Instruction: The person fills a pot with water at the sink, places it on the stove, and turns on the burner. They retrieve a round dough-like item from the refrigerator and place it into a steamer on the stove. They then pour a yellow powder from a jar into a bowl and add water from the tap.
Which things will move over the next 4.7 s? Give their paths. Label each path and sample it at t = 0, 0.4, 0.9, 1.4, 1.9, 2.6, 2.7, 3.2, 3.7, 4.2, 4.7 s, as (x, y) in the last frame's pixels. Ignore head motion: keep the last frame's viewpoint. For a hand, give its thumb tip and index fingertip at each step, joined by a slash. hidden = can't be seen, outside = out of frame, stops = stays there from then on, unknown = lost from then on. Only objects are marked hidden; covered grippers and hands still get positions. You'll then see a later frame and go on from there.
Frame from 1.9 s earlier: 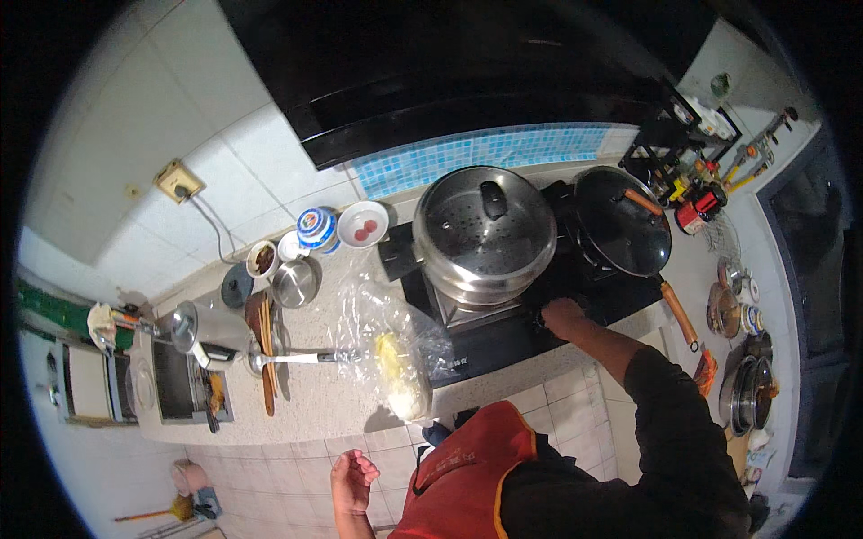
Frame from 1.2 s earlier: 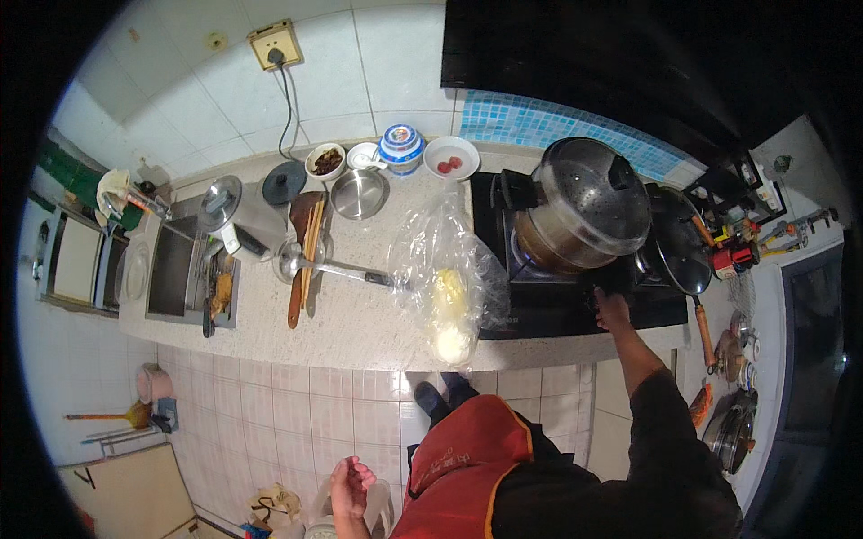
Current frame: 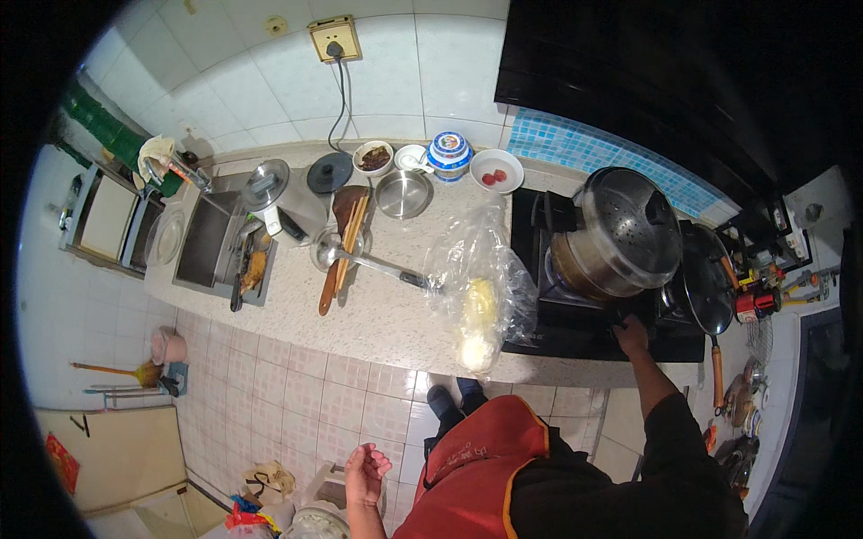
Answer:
left hand: (357, 447)/(371, 447) (358, 446)/(372, 445) (358, 444)/(371, 443) (356, 442)/(369, 440) (345, 447)/(359, 447) (256, 472)/(266, 468) (235, 473)/(243, 470) (254, 511)/(259, 510) (233, 522)/(236, 519) outside unknown
right hand: (615, 328)/(625, 323) (614, 327)/(624, 323) (614, 327)/(625, 323) (613, 327)/(624, 323) (607, 334)/(615, 329) (309, 419)/(313, 412) (283, 435)/(287, 428) (190, 414)/(194, 409) (149, 452)/(151, 449) (140, 486)/(143, 485) outside

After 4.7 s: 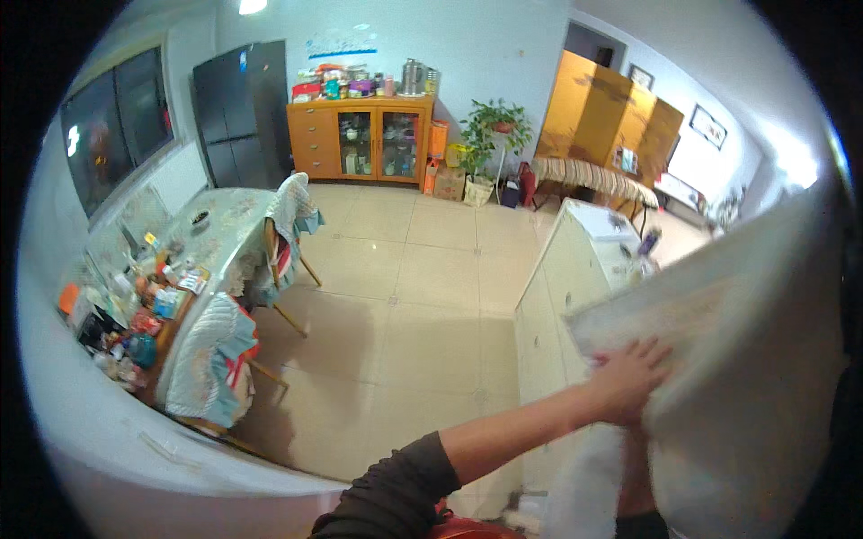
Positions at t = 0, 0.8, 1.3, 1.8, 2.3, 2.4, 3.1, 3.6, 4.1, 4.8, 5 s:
upper right refrigerator door: (237, 94) (237, 94) (237, 94) (237, 94) (237, 94) (237, 94) (237, 94) (232, 96) (242, 99) (287, 106) (291, 107)
left hand: (635, 407)/(662, 369) (334, 257)/(329, 259) (332, 164)/(330, 165) (284, 167)/(283, 170) (245, 156)/(244, 158) (238, 149)/(237, 151) (215, 145)/(216, 146) (207, 144)/(208, 144) (207, 136)/(208, 135) (221, 154)/(224, 154) (220, 154)/(222, 153)
right hand: (607, 384)/(605, 375) (430, 213)/(429, 216) (458, 240)/(463, 242) (354, 172)/(356, 174) (316, 175)/(319, 176) (319, 179)/(324, 180) (237, 151)/(238, 153) (236, 146)/(238, 146) (239, 153)/(238, 154) (256, 165)/(258, 166) (255, 169)/(256, 171)

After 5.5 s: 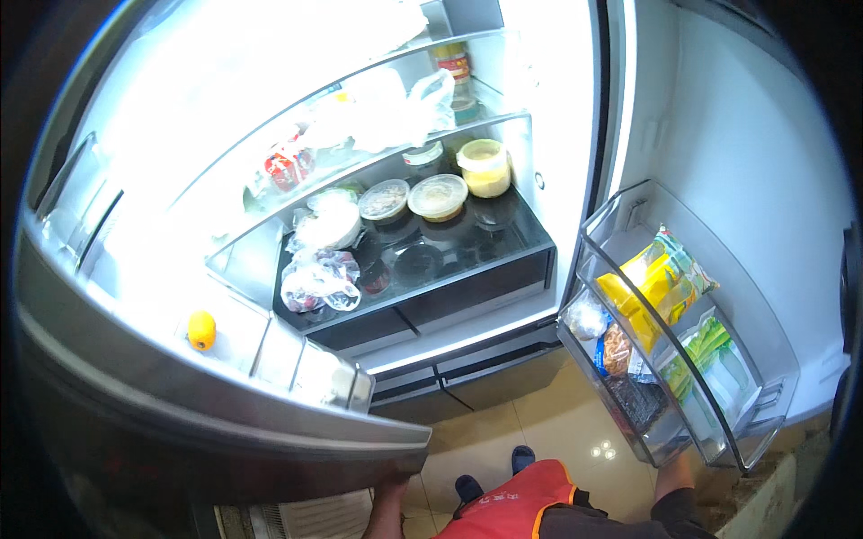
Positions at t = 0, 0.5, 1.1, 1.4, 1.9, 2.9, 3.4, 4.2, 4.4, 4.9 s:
upper left refrigerator door: (189, 364) (132, 395) (132, 375) (132, 375) (132, 375) (132, 375) (132, 375) (178, 397) (198, 398) (224, 291)
clear plastic bag of dark red food: (320, 280) (320, 280) (314, 282) (315, 280) (293, 293) (292, 284) stops
left hand: (373, 453)/(387, 445) (345, 493)/(359, 485) (332, 471)/(346, 464) (344, 456)/(357, 449) (383, 422)/(397, 416) (428, 399)/(443, 393) (364, 442)/(377, 435) (364, 493)/(373, 483) (377, 469)/(388, 464) (373, 418)/(399, 406)
right hand: (673, 438)/(668, 437) (571, 437)/(570, 439) (311, 298)/(306, 268) (304, 312)/(300, 276) (277, 271)/(281, 257) (296, 238)/(301, 228) (384, 343)/(382, 320) (630, 458)/(638, 447) (591, 452)/(596, 440) (463, 399)/(462, 388)

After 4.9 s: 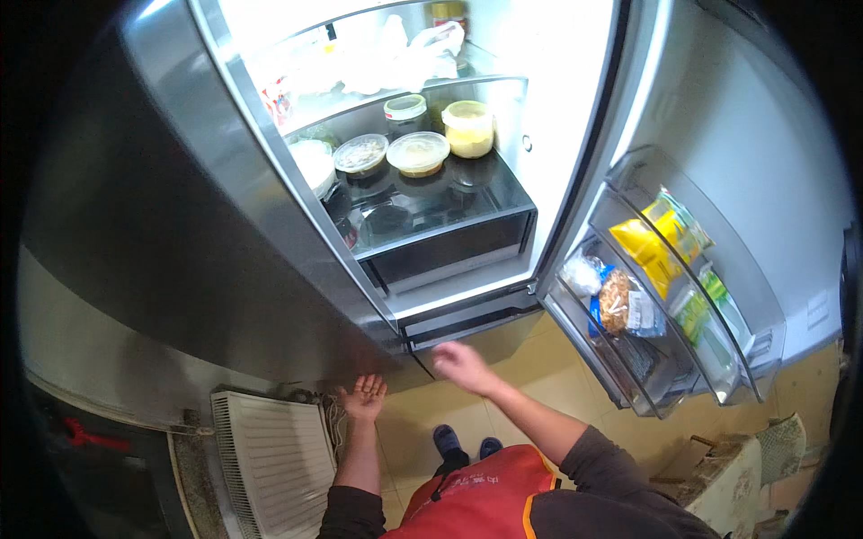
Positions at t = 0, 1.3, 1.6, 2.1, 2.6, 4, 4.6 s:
upper left refrigerator door: (189, 236) (167, 409) (162, 425) (151, 442) (151, 447) (187, 328) (304, 332)
dark refrigerator drawer: (452, 251) (461, 284) (460, 278) (450, 251) stops
dark refrigerator drawer: (308, 301) (308, 301) (308, 301) (308, 301) (318, 314) (337, 278) hidden
lower left freezer door: (398, 377) (398, 377) (398, 377) (398, 377) (398, 377) (398, 377) (373, 373)
left hand: (337, 387)/(364, 374) (279, 489)/(289, 482) (274, 496)/(284, 490) (280, 515)/(289, 508) (280, 524)/(288, 518) (348, 422)/(355, 417) (381, 358)/(373, 352)
right hand: (437, 363)/(434, 352) (487, 320)/(483, 313) (488, 301)/(486, 297) (391, 324)/(395, 316) (363, 341)/(358, 335) (521, 453)/(516, 454) (520, 457)/(516, 454)

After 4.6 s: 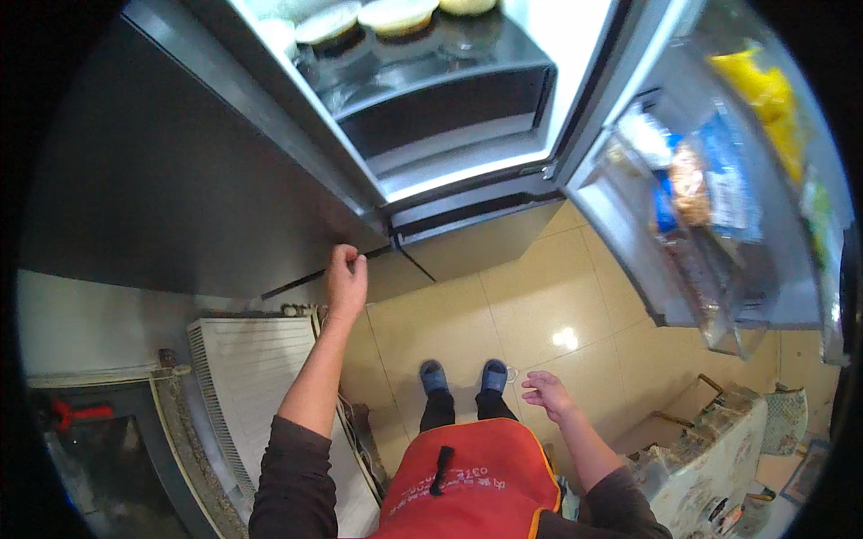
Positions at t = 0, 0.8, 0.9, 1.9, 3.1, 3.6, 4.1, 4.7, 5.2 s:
lower left freezer door: (364, 279) (338, 330) (335, 335) (320, 349) (315, 340) stops
clear plastic freezer drawer: hidden (355, 263) (355, 263) (352, 259) (374, 261) stops
left hand: (362, 259)/(353, 253) (372, 370)/(354, 354) (368, 380)/(350, 366) (353, 429)/(335, 433) (437, 432)/(429, 422) stops
right hand: (531, 379)/(527, 375) (462, 354)/(461, 353) (453, 348)/(453, 347) (384, 261)/(374, 244) (384, 266)/(380, 251) (401, 247)/(389, 231) (385, 252)/(389, 234) (385, 245)/(394, 228) (383, 288)/(383, 285)

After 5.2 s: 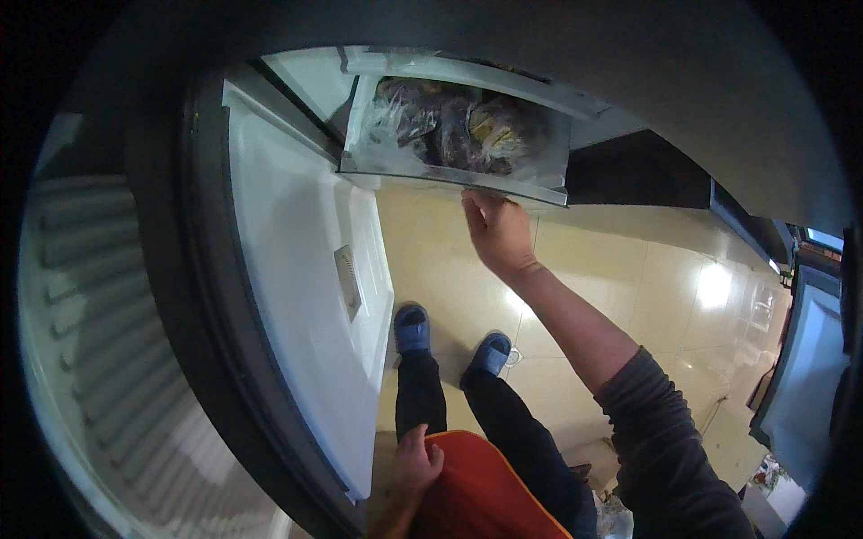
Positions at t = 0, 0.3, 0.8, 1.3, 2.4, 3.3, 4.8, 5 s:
lower left freezer door: (280, 290) (280, 290) (280, 290) (280, 290) (280, 290) (336, 305) (567, 180) (567, 180)
clear plastic freezer drawer: (458, 146) (456, 122) (459, 123) (459, 123) (459, 123) (459, 123) hidden hidden
lower right freezer door: (674, 226) (674, 226) (674, 226) (674, 226) (674, 226) (738, 258) (718, 335) (718, 335)
left hand: (434, 446)/(423, 426) (434, 445)/(421, 424) (436, 444)/(421, 423) (427, 447)/(414, 425) (423, 443)/(411, 421) (422, 451)/(404, 431) (480, 344)/(482, 300) (488, 372)/(490, 335)
right hand: (466, 206)/(466, 200) (476, 142)/(472, 140) (470, 175)/(468, 149) (458, 167)/(457, 151) (460, 169)/(455, 141) (699, 261)/(735, 216) (653, 411)/(678, 392) (684, 230)/(697, 209)

